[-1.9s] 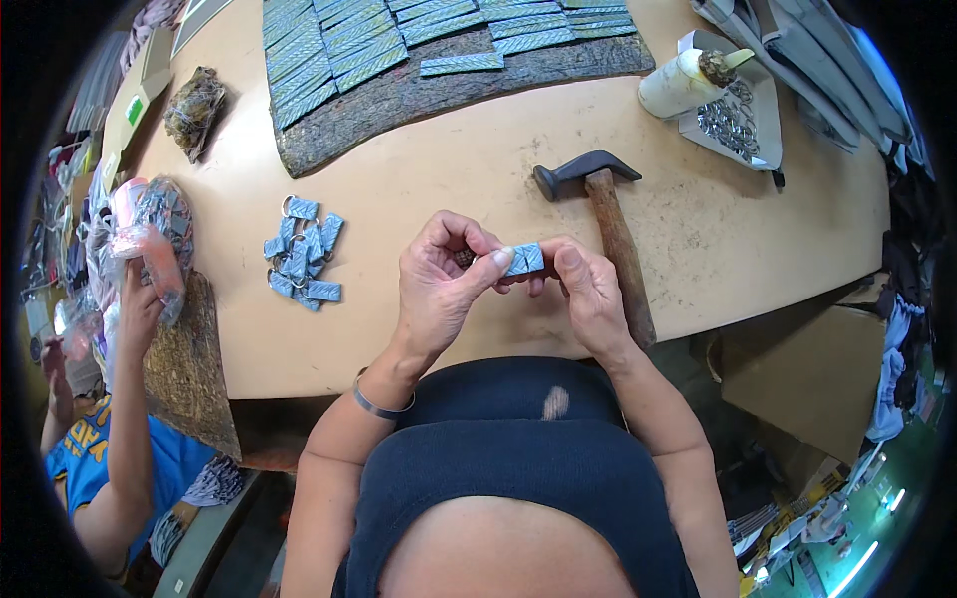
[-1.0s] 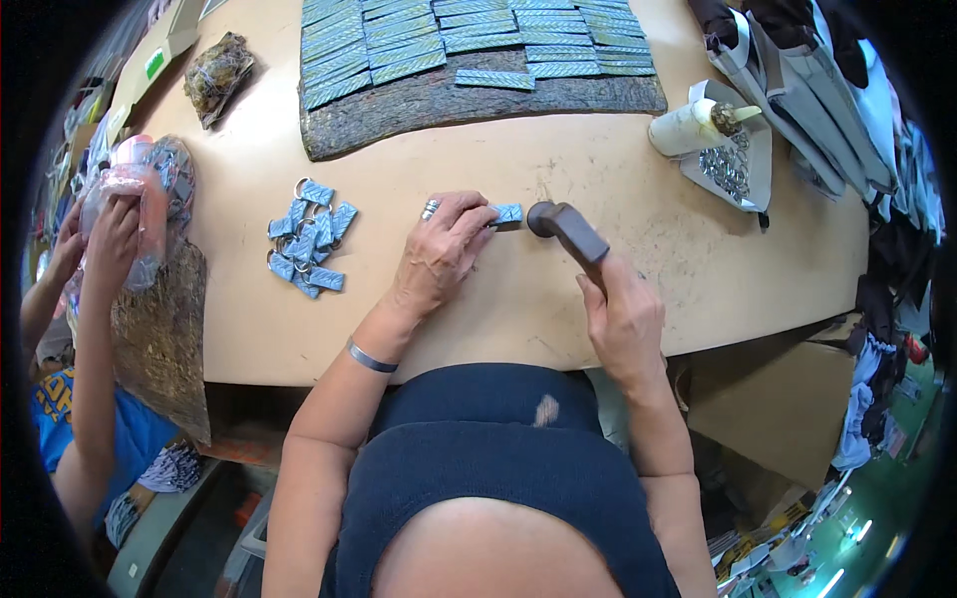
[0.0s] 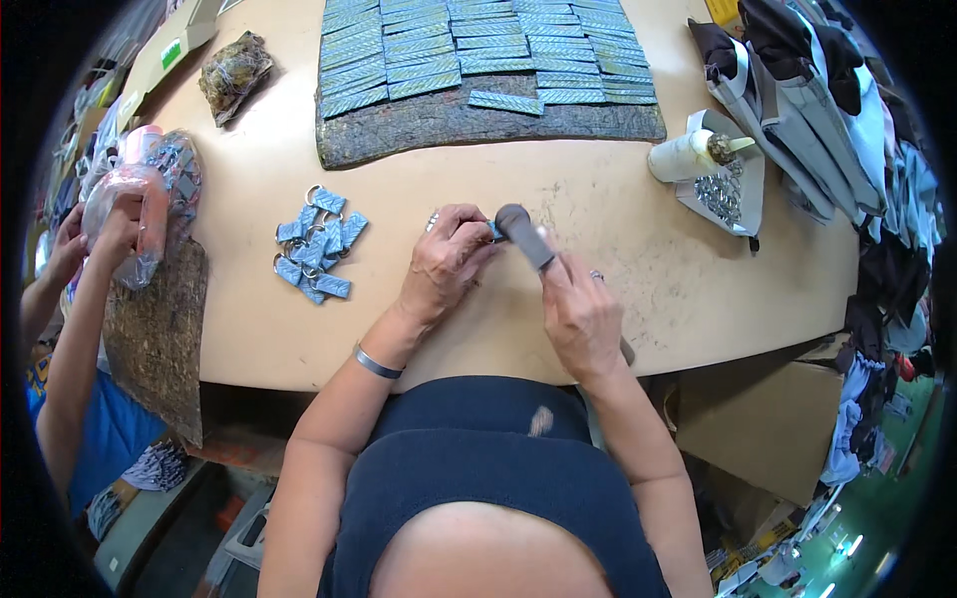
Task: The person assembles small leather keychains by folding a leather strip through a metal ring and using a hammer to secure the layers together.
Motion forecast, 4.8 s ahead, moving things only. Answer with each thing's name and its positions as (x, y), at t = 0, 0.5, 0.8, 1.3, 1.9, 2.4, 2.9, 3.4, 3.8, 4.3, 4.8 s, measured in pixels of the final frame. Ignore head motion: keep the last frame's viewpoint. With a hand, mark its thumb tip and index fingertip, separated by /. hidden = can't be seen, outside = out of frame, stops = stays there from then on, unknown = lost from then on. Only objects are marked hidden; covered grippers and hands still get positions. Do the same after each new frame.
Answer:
hammer with wooden handle: (553, 269) (598, 261) stops
folded blue leather keychain with ring: (495, 229) (506, 228) (534, 259) (551, 271) (535, 282) (537, 296) (325, 236) hidden hidden hidden hidden
pile of blue leather keychains: (318, 245) (318, 245) (318, 245) (318, 245) (318, 245) (318, 245) (318, 245) (319, 233) (262, 243) stops
blue patterned leather strip: (505, 102) (505, 102) (505, 102) (505, 102) (505, 102) (505, 102) (505, 102) (505, 102) (505, 102) (512, 109) (507, 143)
left hand: (490, 246)/(485, 234) (494, 246)/(488, 238) (512, 268)/(506, 262) (525, 286)/(521, 272) (514, 258)/(517, 270) (531, 291)/(530, 288) (322, 236)/(323, 222) (343, 233)/(336, 202) (339, 195)/(336, 169) (497, 120)/(498, 99) (498, 153)/(496, 136)
right hand: (560, 274)/(552, 226) (587, 260)/(595, 233) (589, 269)/(594, 236) (587, 262)/(569, 258) (564, 272)/(548, 275) (556, 277)/(542, 289) (525, 295)/(515, 282) (635, 241)/(630, 231) (716, 192)/(722, 177) (730, 189)/(736, 181) (515, 279)/(509, 265)

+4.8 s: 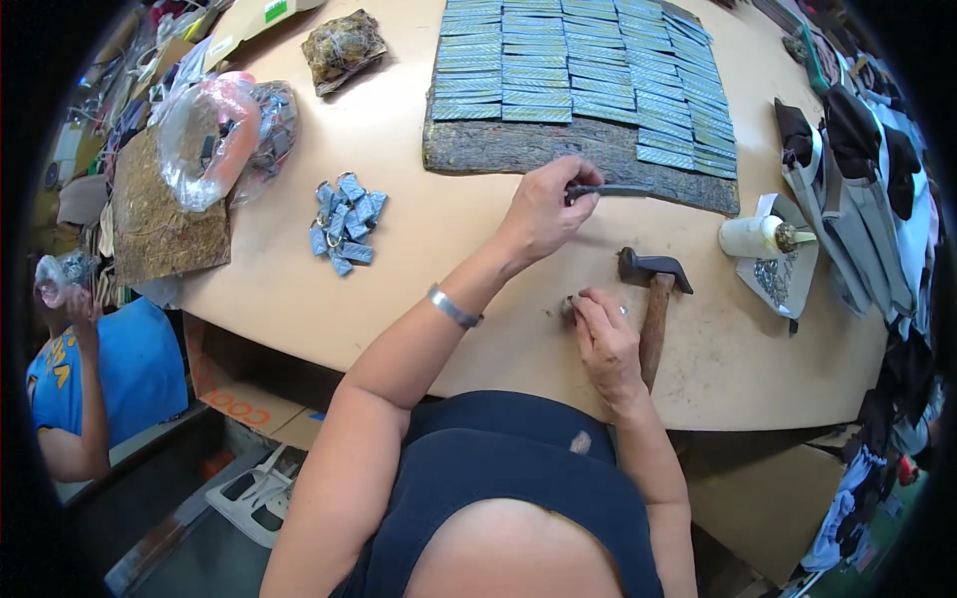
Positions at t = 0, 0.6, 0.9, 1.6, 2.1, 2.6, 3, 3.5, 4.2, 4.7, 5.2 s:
blue patterned leather strip: (606, 190) (621, 300) (628, 307) (604, 329) (597, 328) (587, 328) (594, 335) (609, 320) (610, 321) (611, 322) (618, 322)
small metal ring: (570, 305) (576, 312) (581, 315) (593, 324) (591, 325) (584, 329) (590, 323) (577, 302) (579, 304) stops
left hand: (594, 196)/(595, 180) (577, 309)/(581, 290) (565, 315)/(573, 304) (585, 302)/(587, 310) (585, 307)/(586, 308) (580, 320)/(579, 313) (584, 327)/(587, 325) (581, 307)/(566, 301) (590, 313)/(571, 286) (589, 312)/(563, 288) (599, 319)/(594, 299)
right hand: (582, 315)/(581, 302) (637, 308)/(633, 285) (637, 320)/(636, 301) (611, 333)/(603, 315) (603, 330)/(599, 316) (597, 332)/(590, 327) (597, 331)/(592, 330) (623, 334)/(618, 311) (626, 332)/(624, 310) (625, 333)/(624, 311) (612, 329)/(634, 289)

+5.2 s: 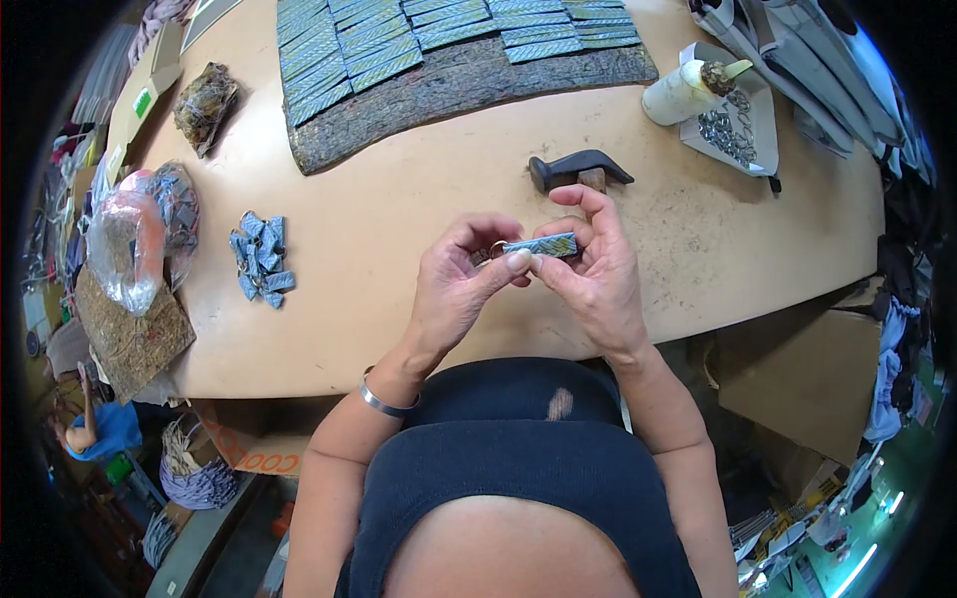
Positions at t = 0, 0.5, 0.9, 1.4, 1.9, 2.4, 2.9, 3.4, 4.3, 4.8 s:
blue patterned leather strip: (540, 247) (536, 265) (530, 267) (528, 270) (527, 271) (532, 278) (533, 281) (532, 280) stops
small metal ring: (498, 250) (490, 256) (493, 263) (491, 270) (488, 269) (494, 279) (498, 285) (492, 280) (496, 284) (494, 276)
left hand: (521, 251)/(510, 231) (514, 256)/(516, 253) (524, 261)/(519, 259) (519, 270)/(517, 264) (518, 268)/(513, 263) (523, 278)/(521, 272) (528, 284)/(524, 278) (523, 279)/(518, 273) (527, 283)/(522, 277) (524, 271)/(518, 272)
right hand: (538, 257)/(551, 202) (576, 256)/(536, 241) (556, 273)/(539, 248) (548, 265)/(532, 264) (545, 280)/(534, 270) (548, 279)/(543, 281) (546, 277)/(548, 284) (556, 282)/(550, 281) (544, 281)/(549, 287) (544, 255)/(537, 272)

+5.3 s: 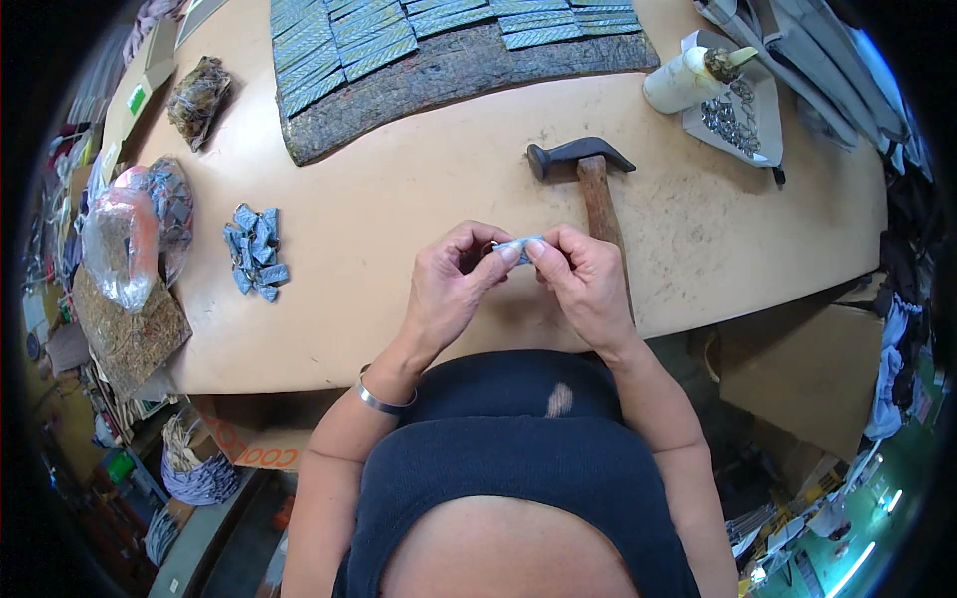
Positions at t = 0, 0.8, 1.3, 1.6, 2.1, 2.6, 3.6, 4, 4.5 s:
hammer with wooden handle: (600, 208) (594, 262) (548, 225) (548, 246) (557, 233) (605, 212) (583, 217) stops
blue patterned leather strip: (517, 248) (485, 216) (484, 214) (478, 221) (478, 217) (484, 219) (272, 226) stops
small metal ring: (487, 250) hidden hidden (459, 230) (462, 223) hidden hidden hidden hidden
left hand: (513, 249)/(507, 247) (472, 233)/(467, 219) (469, 235)/(465, 218) (460, 235)/(455, 209) (442, 217)/(443, 195) (482, 230)/(468, 208) (423, 225)/(413, 190) stops
right hand: (534, 248)/(540, 248) (591, 281)/(580, 246) (562, 250)/(537, 200) (564, 266)/(526, 225) (563, 261)/(545, 219) (592, 239)/(604, 180) unknown

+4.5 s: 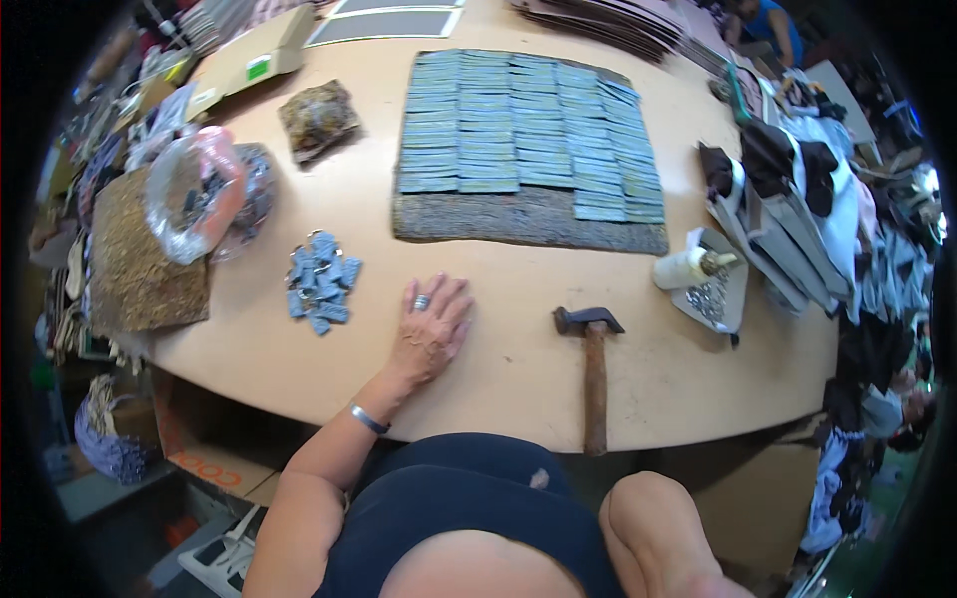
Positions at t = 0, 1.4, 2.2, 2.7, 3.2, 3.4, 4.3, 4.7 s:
blue patterned leather strip: (598, 214) (598, 214) (571, 233) (519, 301) (520, 317) (514, 319) (508, 335) (506, 338)
small metal ring: hidden (527, 320) (481, 288) (487, 290) (509, 312) (502, 317) (501, 334) (505, 338)
left hand: (458, 326)/(464, 302) (515, 324)/(523, 316) (469, 274)/(474, 279) (482, 287)/(484, 276) (502, 316)/(508, 306) (499, 311)/(505, 305) (486, 318)/(494, 325) (496, 331)/(499, 329)

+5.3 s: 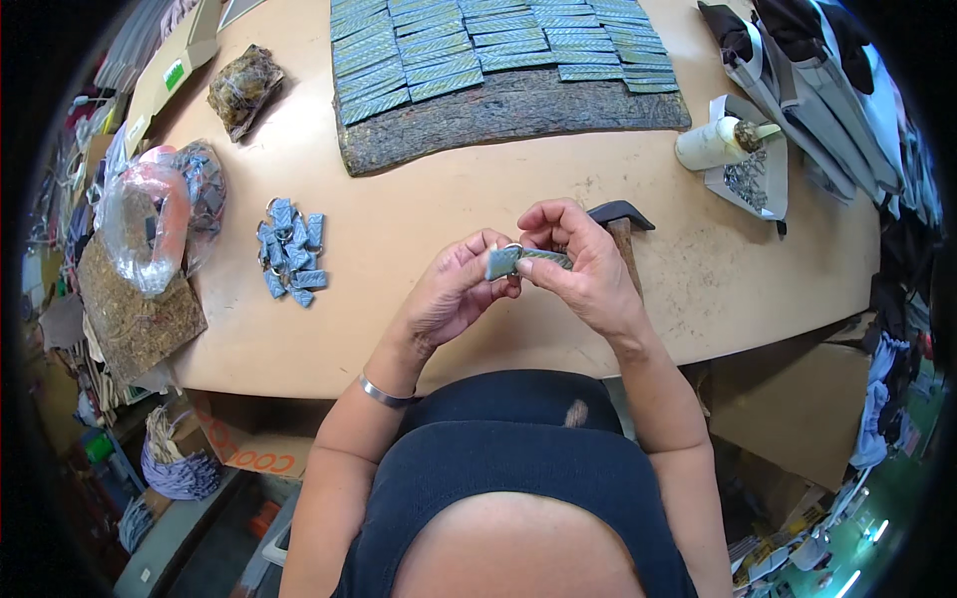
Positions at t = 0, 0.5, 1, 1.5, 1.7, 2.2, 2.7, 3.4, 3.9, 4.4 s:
blue patterned leather strip: (525, 260) (527, 245) (531, 243) (537, 244) (532, 246) (543, 246) (536, 248) (534, 262) (532, 265) (540, 268)
small metal ring: (511, 254) (496, 241) (495, 236) (498, 240) (493, 242) (504, 248) (497, 248) (498, 264) (496, 269) (504, 275)
left hand: (498, 257)/(506, 253) (502, 249)/(483, 245) (505, 239)/(495, 218) (512, 241)/(502, 222) (512, 243)/(498, 225) (516, 240)/(510, 227) (521, 245)/(522, 239) (522, 262)/(523, 258) (522, 265)/(519, 262) (528, 271)/(528, 269)
right hand: (523, 261)/(523, 228) (541, 249)/(537, 218) (554, 256)/(550, 229) (557, 253)/(553, 230) (553, 256)/(550, 230) (543, 258)/(554, 201) (575, 237)/(542, 229) (553, 261)/(537, 259) (544, 266)/(534, 263) (546, 275)/(543, 276)

